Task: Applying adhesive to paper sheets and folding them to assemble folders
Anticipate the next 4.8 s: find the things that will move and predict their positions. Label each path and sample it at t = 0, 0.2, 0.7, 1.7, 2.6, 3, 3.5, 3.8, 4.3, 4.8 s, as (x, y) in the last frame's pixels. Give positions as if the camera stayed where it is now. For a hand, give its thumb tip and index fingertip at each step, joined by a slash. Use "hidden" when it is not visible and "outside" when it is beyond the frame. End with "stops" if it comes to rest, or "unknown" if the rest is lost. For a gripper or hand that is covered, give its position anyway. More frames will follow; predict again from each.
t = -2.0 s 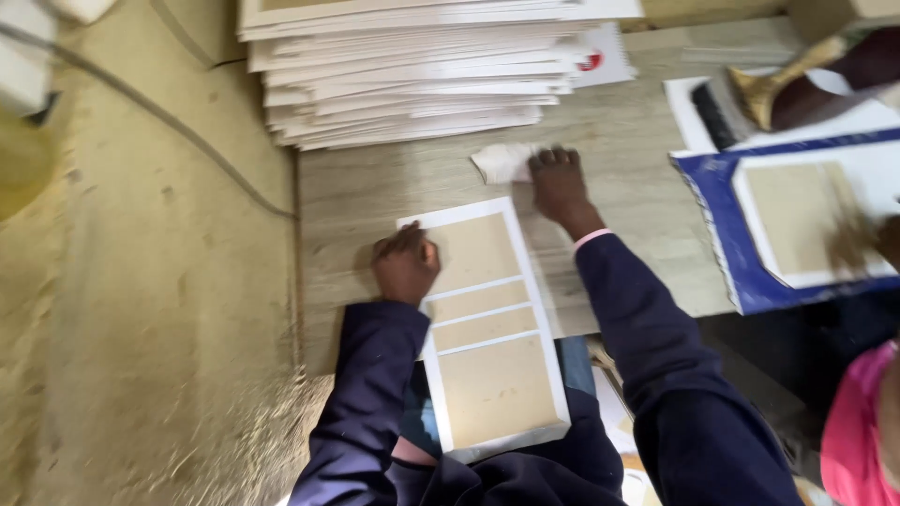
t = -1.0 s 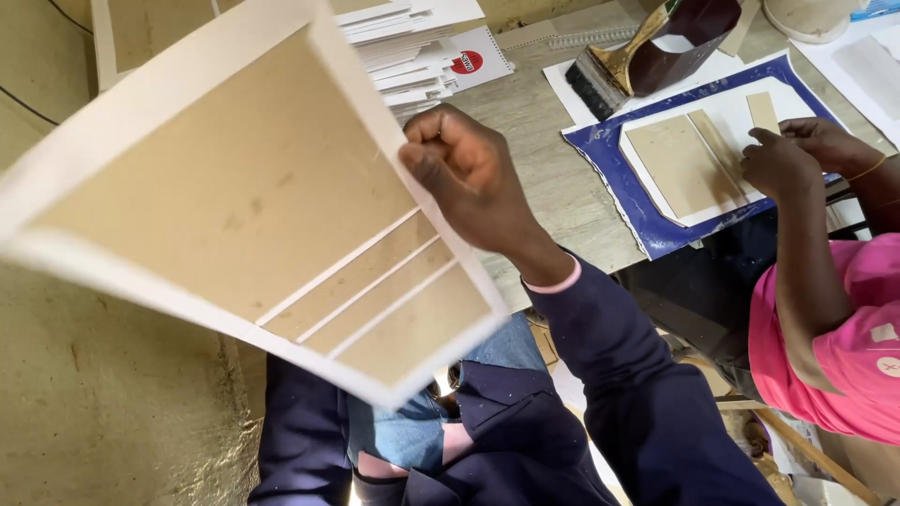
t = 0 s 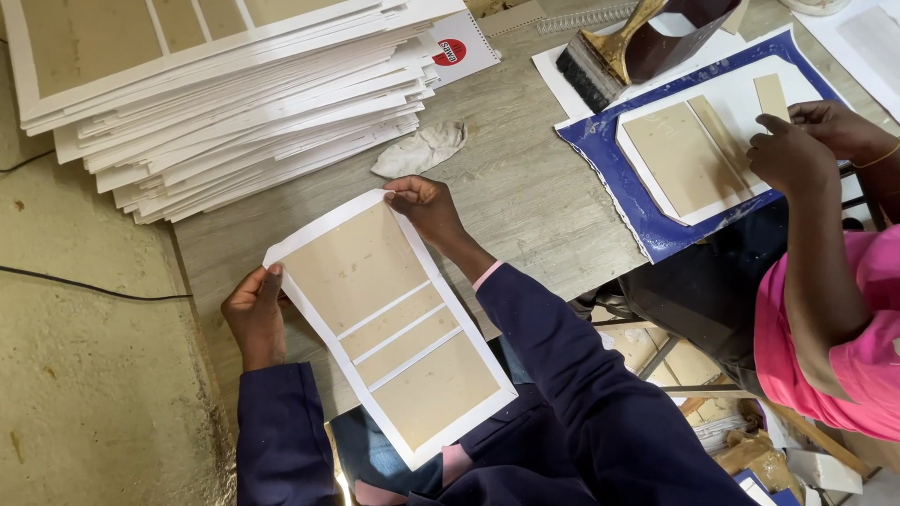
white paper folder cover with cardboard panels: (392, 323) (393, 322) (393, 326) (394, 334) (393, 339) (396, 358) (391, 346) stops
crumpled white cloth: (420, 149) (420, 149) (420, 149) (420, 149) (420, 149) (420, 149) (420, 149) (420, 149) (368, 214) (328, 215)
left hand: (275, 267)/(275, 260) (280, 263)/(275, 257) (275, 267)/(270, 261) (273, 281)/(278, 275) (294, 272)/(302, 258) (325, 273)/(314, 252) (320, 279)/(320, 263) (326, 277)/(320, 253) (318, 281)/(321, 263) (325, 278)/(328, 268)
right hand: (387, 195)/(385, 184) (395, 194)/(399, 195) (393, 197)/(395, 202) (396, 206)/(403, 214) (325, 274)/(329, 237) (337, 274)/(333, 261) (347, 264)/(368, 236) (388, 186)/(381, 171) (375, 252)/(366, 248) (307, 252)/(308, 250)

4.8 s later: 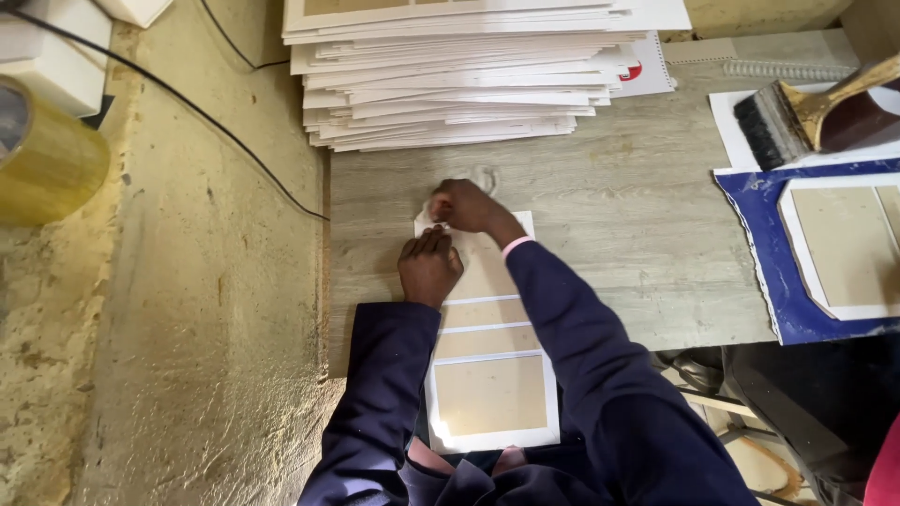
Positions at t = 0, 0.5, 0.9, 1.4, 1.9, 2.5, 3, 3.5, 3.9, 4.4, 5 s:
white paper folder cover with cardboard panels: (484, 323) (484, 326) (488, 330) (444, 300) (498, 255) (492, 248) stops
crumpled white cloth: (467, 190) (576, 205) (619, 210) (619, 215) (656, 208) (568, 229) (575, 290) (540, 204) (549, 291) (525, 221) (519, 207)
left hand: (445, 246)/(450, 238) (440, 265)/(430, 265) (425, 388)/(431, 376) (407, 281)/(406, 247) (497, 310)/(488, 285) (482, 263)/(452, 231) (473, 258)/(449, 231) (470, 257)/(449, 230) (464, 256)/(449, 228) stops
right hand: (433, 217)/(434, 216) (553, 218)/(554, 215) (583, 220)/(593, 228) (586, 225)/(588, 222) (670, 217)/(674, 219) (514, 233)/(513, 237) (531, 282)/(530, 285) (497, 189)/(499, 188) (509, 300)/(501, 301) (484, 219)/(482, 212) (477, 194)/(476, 200)

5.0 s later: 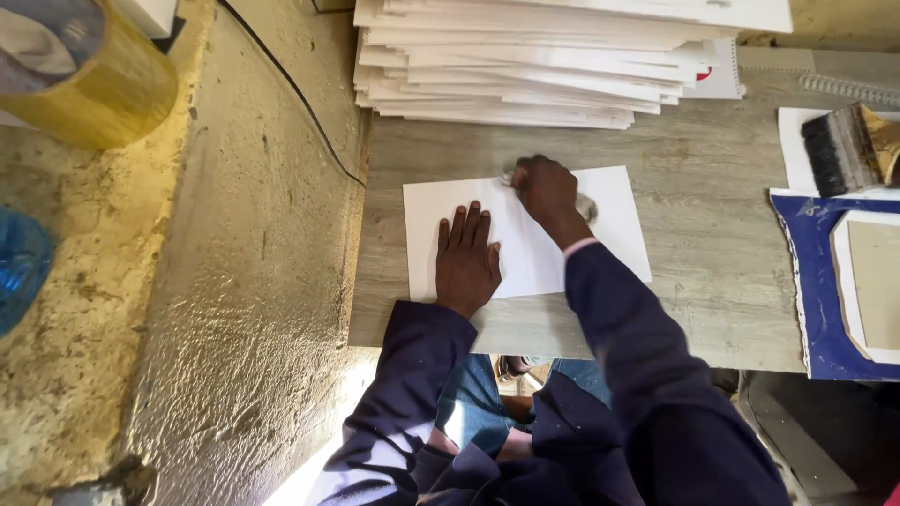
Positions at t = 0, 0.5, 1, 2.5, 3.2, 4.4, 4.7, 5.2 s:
crumpled white cloth: (565, 200) (550, 276) (546, 204) (639, 220) (583, 168) (475, 291) (619, 238) (522, 262)
left hand: (497, 242)/(487, 213) (471, 243)/(472, 209) (469, 243)/(474, 213) (471, 241)/(477, 217) (504, 250)/(501, 231) (449, 241)/(440, 214) stops
right hand: (521, 180)/(520, 186) (504, 286)/(505, 283) (494, 198)/(498, 196) (631, 218)/(649, 224) (576, 173)/(594, 170) (443, 299)/(458, 289) (595, 229)/(611, 233) (477, 285)/(486, 280)

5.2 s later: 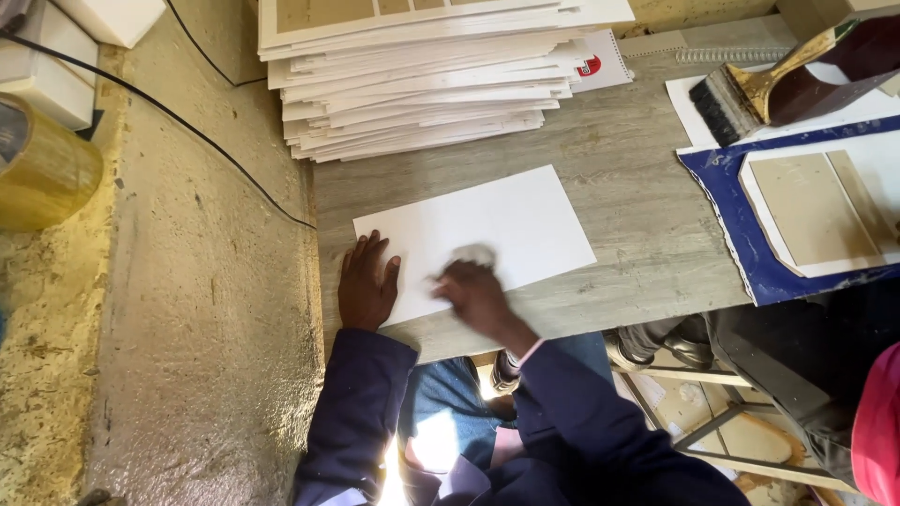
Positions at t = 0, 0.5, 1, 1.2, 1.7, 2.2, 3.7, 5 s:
crumpled white cloth: (467, 263) (885, 284) (597, 225) (449, 253) (560, 201) (491, 233) (490, 213) (416, 215)
left hand: (395, 257)/(387, 242) (392, 264)/(385, 244) (390, 260)/(383, 242) (380, 264)/(384, 243) (377, 270)/(382, 245) (376, 268)/(383, 245) (412, 271)/(384, 243) (387, 264)/(382, 242)
right hand: (431, 294)/(439, 288) (843, 308)/(839, 301) (597, 238)/(604, 236) (428, 290)/(432, 288) (538, 201)/(553, 199) (460, 247)/(466, 258) (462, 234)/(466, 239) (393, 238)/(390, 229)

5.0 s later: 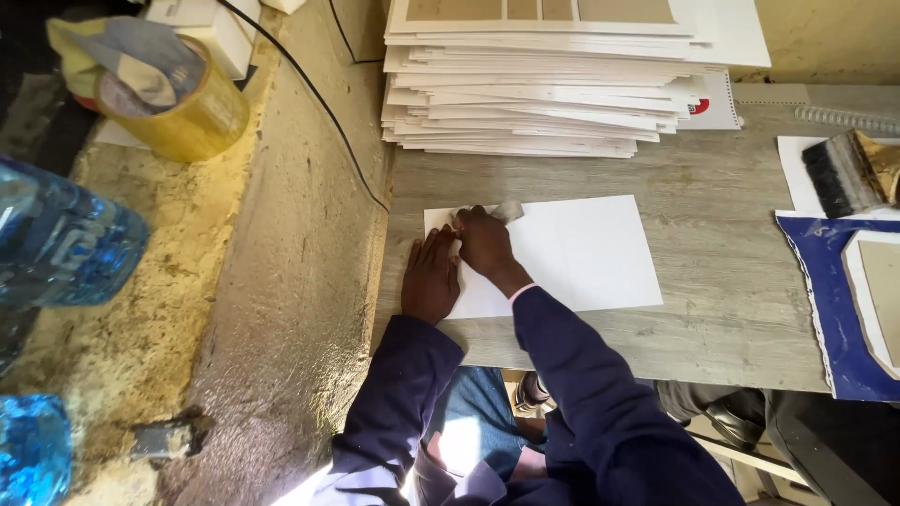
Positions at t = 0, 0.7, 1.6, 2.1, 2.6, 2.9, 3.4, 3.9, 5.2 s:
crumpled white cloth: (492, 215) (568, 289) (497, 262) (608, 237) (530, 270) (526, 236) (513, 266) (510, 268) (610, 257)
left hand: (457, 257)/(456, 235) (457, 257)/(455, 236) (451, 252)/(458, 240) (473, 265)/(461, 246) (521, 293)/(512, 284) (513, 246)/(507, 247) (523, 300)/(520, 290) (454, 275)/(446, 248) (458, 275)/(450, 249)
right hand: (465, 233)/(464, 224) (527, 283)/(538, 277) (466, 277)/(467, 266) (586, 240)/(591, 245) (566, 260)/(563, 252) (581, 262)/(575, 258) (573, 260)/(566, 259) (503, 289)/(510, 281) (596, 280)/(601, 269)

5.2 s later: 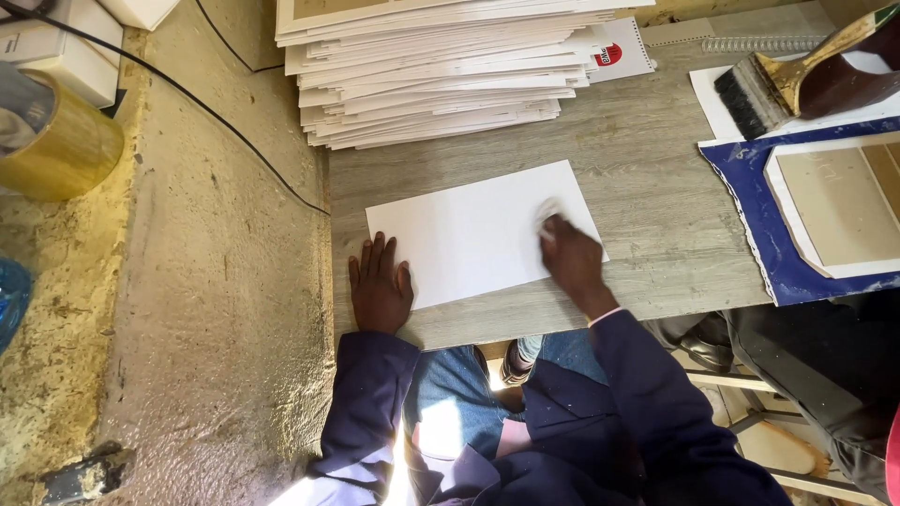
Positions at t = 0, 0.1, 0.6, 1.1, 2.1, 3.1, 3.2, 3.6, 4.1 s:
white paper folder cover with cardboard panels: (485, 233) (484, 233) (482, 235) (526, 302) outside outside stops
crumpled white cloth: (548, 215) (560, 211) (409, 247) (362, 255) (386, 250) (393, 250) (396, 245) (434, 175) (434, 175)
white cut-corner sheet with cardboard panels: (844, 201) (844, 201) (844, 201) (844, 201) (844, 201) (844, 201) (594, 180) (576, 224) (496, 338)
left hand: (406, 262)/(393, 238) (411, 261)/(394, 239) (400, 269)/(399, 258) (358, 267)/(356, 265) (389, 268)/(379, 267) (394, 270)/(384, 264) (393, 260)/(384, 256) (451, 254)/(436, 286) (447, 345)/(445, 338)
right hand: (541, 240)/(544, 228) (549, 230)/(555, 223) (413, 290)/(423, 246) (524, 365)/(494, 321) outside (575, 79)/(589, 70) (616, 117)/(662, 94) (593, 223)/(640, 167) (524, 306)/(533, 259)

